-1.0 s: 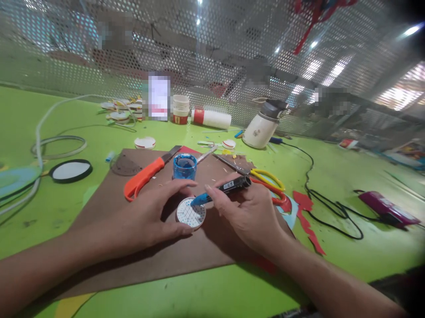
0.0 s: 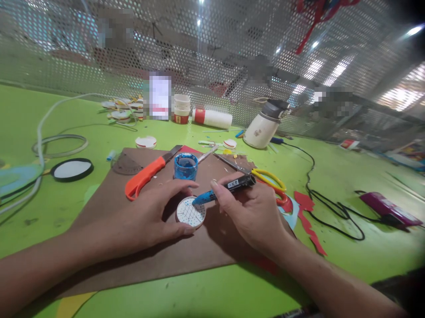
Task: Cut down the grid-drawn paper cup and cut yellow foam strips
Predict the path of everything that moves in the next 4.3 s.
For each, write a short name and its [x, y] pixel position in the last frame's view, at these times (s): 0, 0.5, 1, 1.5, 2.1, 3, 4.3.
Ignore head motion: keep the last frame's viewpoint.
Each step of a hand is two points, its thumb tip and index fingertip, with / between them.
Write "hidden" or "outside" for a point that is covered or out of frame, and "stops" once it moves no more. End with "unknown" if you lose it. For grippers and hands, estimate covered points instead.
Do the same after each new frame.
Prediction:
black marker with blue tip: [223, 190] [221, 192] [234, 184] [227, 182] [223, 186] [220, 189] [223, 187]
right hand: [213, 184]/[218, 202] [206, 188]/[217, 206] [225, 176]/[222, 183] [220, 186]/[215, 183] [211, 189]/[211, 198] [205, 192]/[210, 200] [210, 186]/[219, 199]

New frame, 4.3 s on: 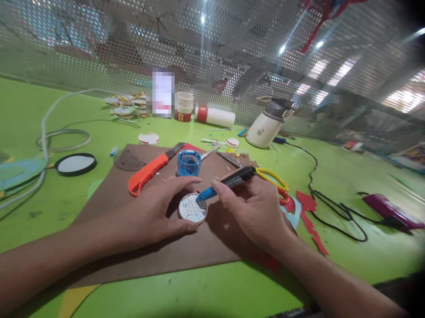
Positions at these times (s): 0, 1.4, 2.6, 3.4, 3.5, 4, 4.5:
black marker with blue tip: [226, 185] [234, 183] [312, 147] [281, 149] [278, 150] [248, 157] [207, 147]
left hand: [200, 222]/[200, 183] [196, 224]/[202, 182] [192, 226]/[193, 182] [192, 221]/[196, 180] [192, 221]/[196, 180] [193, 229]/[195, 187] [193, 222]/[199, 188]
right hand: [212, 184]/[221, 197] [222, 176]/[229, 200] [262, 156]/[260, 145] [260, 143]/[250, 141] [259, 141]/[248, 144] [240, 150]/[236, 146] [202, 141]/[204, 138]

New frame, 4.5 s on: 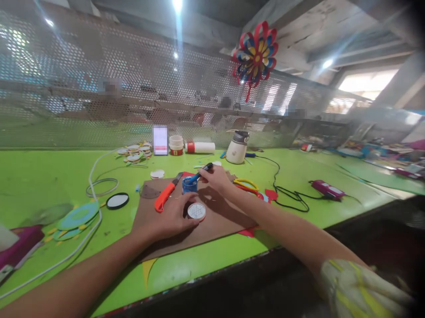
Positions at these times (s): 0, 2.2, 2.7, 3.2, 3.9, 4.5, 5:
white grid-drawn paper cup base: [196, 211] [199, 215] [199, 216] [199, 214] [194, 202] [191, 203] [194, 208]
black marker with blue tip: [201, 173] [198, 175] [191, 163] [186, 154] stops
small blue paint jar: [190, 185] [191, 185] [186, 172] [181, 161] stops
left hand: [201, 219]/[200, 199] [201, 222]/[204, 210] [202, 223]/[201, 215] [203, 222]/[202, 215] [202, 208]/[198, 189] [193, 204]/[197, 196] [200, 218]/[200, 197]
right hand: [197, 169]/[197, 167] [188, 185]/[187, 180] unknown

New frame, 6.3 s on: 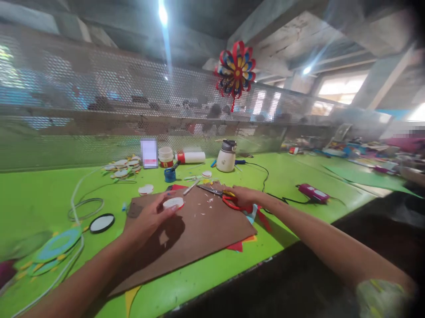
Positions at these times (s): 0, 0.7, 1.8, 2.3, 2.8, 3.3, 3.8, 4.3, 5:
white grid-drawn paper cup base: [168, 203] [150, 176] [151, 186] [152, 187] [152, 187] [151, 189] [150, 190] [149, 192] [151, 194]
red and yellow handled scissors: [222, 194] [233, 177] [212, 215] [214, 218] stops
right hand: [229, 202]/[227, 196] [226, 183]/[222, 180] [207, 225]/[202, 218] [206, 229]/[202, 221] [209, 232]/[202, 217] [209, 237]/[204, 216] [210, 236]/[204, 215] [210, 237]/[203, 216] [210, 236]/[202, 220]

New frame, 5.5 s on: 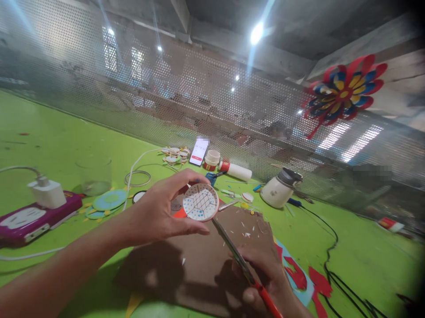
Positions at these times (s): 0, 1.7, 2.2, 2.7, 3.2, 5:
white grid-drawn paper cup base: [201, 202] [207, 213] [211, 229] [226, 243] [231, 252] [202, 190]
red and yellow handled scissors: [251, 277] [262, 234] [257, 244] [260, 241] [257, 238] [237, 267]
left hand: [210, 233]/[208, 186] [212, 229]/[214, 207] [215, 254]/[218, 221] [226, 268]/[238, 223] [228, 276]/[244, 236] [203, 209]/[202, 180]
right hand: [241, 298]/[235, 257] [258, 238]/[247, 239] [249, 249]/[245, 255] [247, 252]/[243, 235] [242, 245]/[237, 230] [224, 296]/[222, 264]

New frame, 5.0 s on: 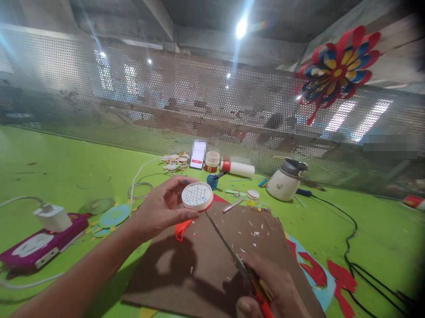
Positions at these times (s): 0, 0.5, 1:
left hand: [200, 216]/[197, 185] [202, 221]/[196, 187] [207, 223]/[195, 189]
right hand: [234, 303]/[230, 269] [234, 305]/[233, 263] [239, 303]/[237, 264]

